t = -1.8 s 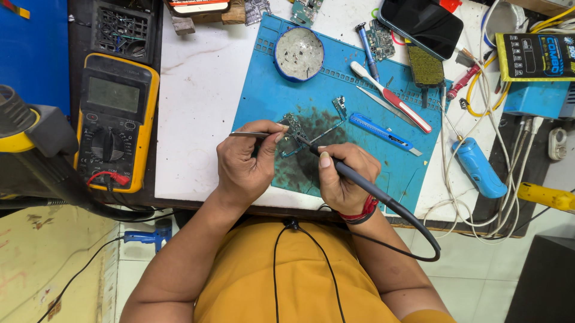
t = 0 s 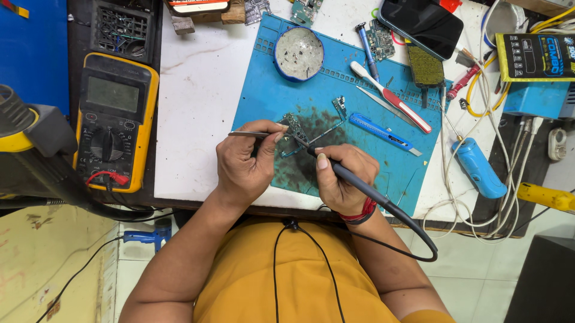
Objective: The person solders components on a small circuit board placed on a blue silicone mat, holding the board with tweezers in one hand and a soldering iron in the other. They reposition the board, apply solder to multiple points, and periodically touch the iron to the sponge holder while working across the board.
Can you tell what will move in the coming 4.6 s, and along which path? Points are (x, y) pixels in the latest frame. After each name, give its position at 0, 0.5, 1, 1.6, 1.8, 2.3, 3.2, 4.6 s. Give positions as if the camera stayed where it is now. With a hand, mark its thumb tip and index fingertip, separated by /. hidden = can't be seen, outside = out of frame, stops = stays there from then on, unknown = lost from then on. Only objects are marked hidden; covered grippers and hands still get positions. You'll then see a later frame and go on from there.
dark grey soldering iron: (347, 174) (347, 174) (347, 174) (347, 174) (344, 176) (346, 177) (347, 176) (326, 147)
right hand: (321, 153)/(322, 154) (321, 153)/(321, 152) (321, 152)/(323, 152) (322, 153)/(322, 151) (320, 155)/(320, 154) (321, 155)/(323, 156) (322, 155)/(323, 155) (298, 150)/(313, 129)

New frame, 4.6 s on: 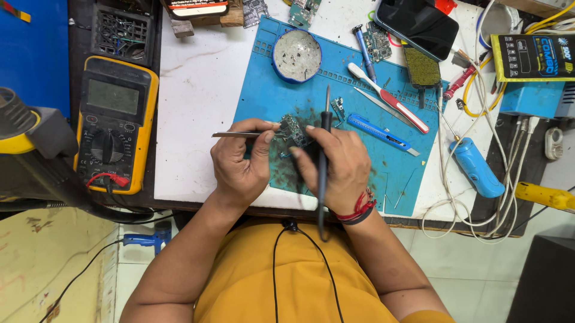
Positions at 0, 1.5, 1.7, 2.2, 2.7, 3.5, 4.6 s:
dark grey soldering iron: (324, 148) (322, 147) (331, 137) (351, 175) stops
metal tweezers: (246, 135) (241, 134) (250, 139) (258, 143) stops
small circuit board with long thin arm: (295, 133) (291, 146) (298, 142) stops
left hand: (271, 130)/(269, 124) (277, 132)/(272, 125) (282, 137)/(278, 130) (285, 138)/(282, 134) stops
right hand: (297, 151)/(312, 130) (305, 148)/(314, 126) (314, 131)/(325, 114) (332, 156)/(334, 154) (326, 153)/(330, 155) stops

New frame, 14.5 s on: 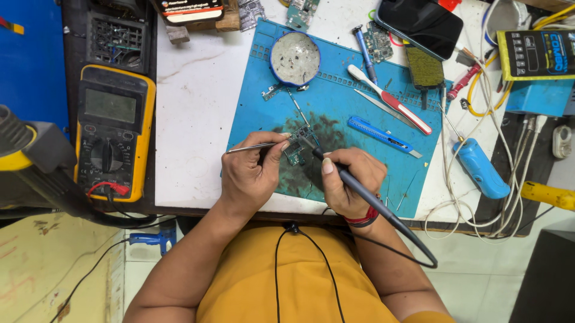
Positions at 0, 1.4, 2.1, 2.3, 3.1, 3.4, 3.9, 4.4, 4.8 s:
dark grey soldering iron: (349, 179) (468, 143) (347, 167) (347, 166) (349, 167) stops
metal tweezers: (260, 146) (248, 129) (258, 133) stops
small circuit board with long thin arm: (297, 145) (300, 132) stops
left hand: (284, 142)/(281, 136) (279, 128)/(275, 122) (281, 133)/(279, 127) stops
right hand: (327, 157)/(330, 157) (444, 118)/(451, 101) (324, 147)/(328, 145) (325, 147)/(328, 146) (325, 147)/(329, 148) (325, 148)/(329, 147) (324, 148)/(327, 150) (324, 149)/(326, 148) (329, 149)/(332, 147)

